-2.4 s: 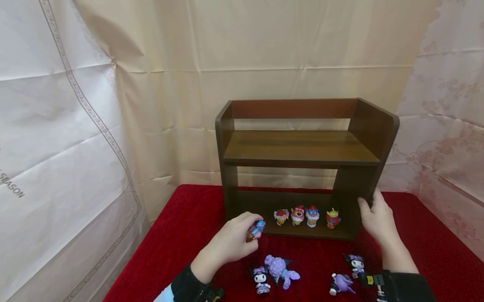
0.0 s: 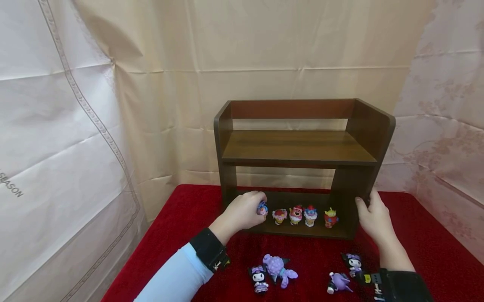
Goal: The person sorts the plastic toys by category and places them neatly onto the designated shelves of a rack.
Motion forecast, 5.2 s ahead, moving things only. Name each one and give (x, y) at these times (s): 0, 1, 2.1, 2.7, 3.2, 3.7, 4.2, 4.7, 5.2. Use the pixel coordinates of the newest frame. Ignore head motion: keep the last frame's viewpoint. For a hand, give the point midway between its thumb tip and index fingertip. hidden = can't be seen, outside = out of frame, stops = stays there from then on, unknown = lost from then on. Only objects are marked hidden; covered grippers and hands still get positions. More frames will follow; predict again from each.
left hand: (266, 208) (267, 214) (268, 213) (268, 214) (268, 214) (268, 207) (265, 207) (255, 222) (238, 238)

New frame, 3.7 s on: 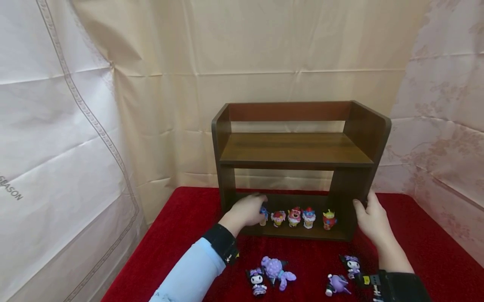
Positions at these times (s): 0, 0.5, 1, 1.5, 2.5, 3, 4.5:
pink ice cream cone figurine: hidden hidden (214, 262) (214, 262) (214, 262) (215, 264) (221, 255)
left hand: (267, 209) (263, 209) (253, 224) (236, 240) (220, 252) (220, 257) (228, 258)

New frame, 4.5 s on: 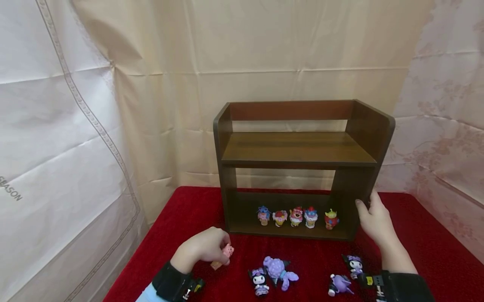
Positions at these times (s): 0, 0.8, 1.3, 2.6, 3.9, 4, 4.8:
pink ice cream cone figurine: (223, 255) (233, 232) (237, 228) (248, 210) (250, 213) stops
left hand: (230, 258) (238, 236) (242, 231) (253, 210) stops

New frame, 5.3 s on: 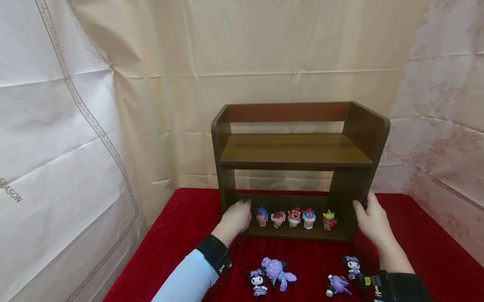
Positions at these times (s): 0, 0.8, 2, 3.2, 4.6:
left hand: (250, 211) (256, 204) (255, 230) (262, 273) (263, 285)

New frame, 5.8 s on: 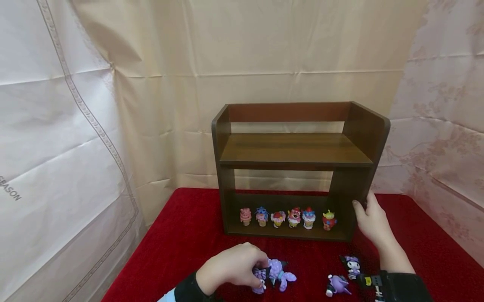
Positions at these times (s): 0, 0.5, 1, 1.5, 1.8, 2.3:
Kuromi figurine with striped bow: (259, 279) (262, 259) (269, 231) (287, 197) (296, 178) (304, 148)
left hand: (266, 279) (267, 260) (276, 231) (291, 196) (297, 176) (305, 148)

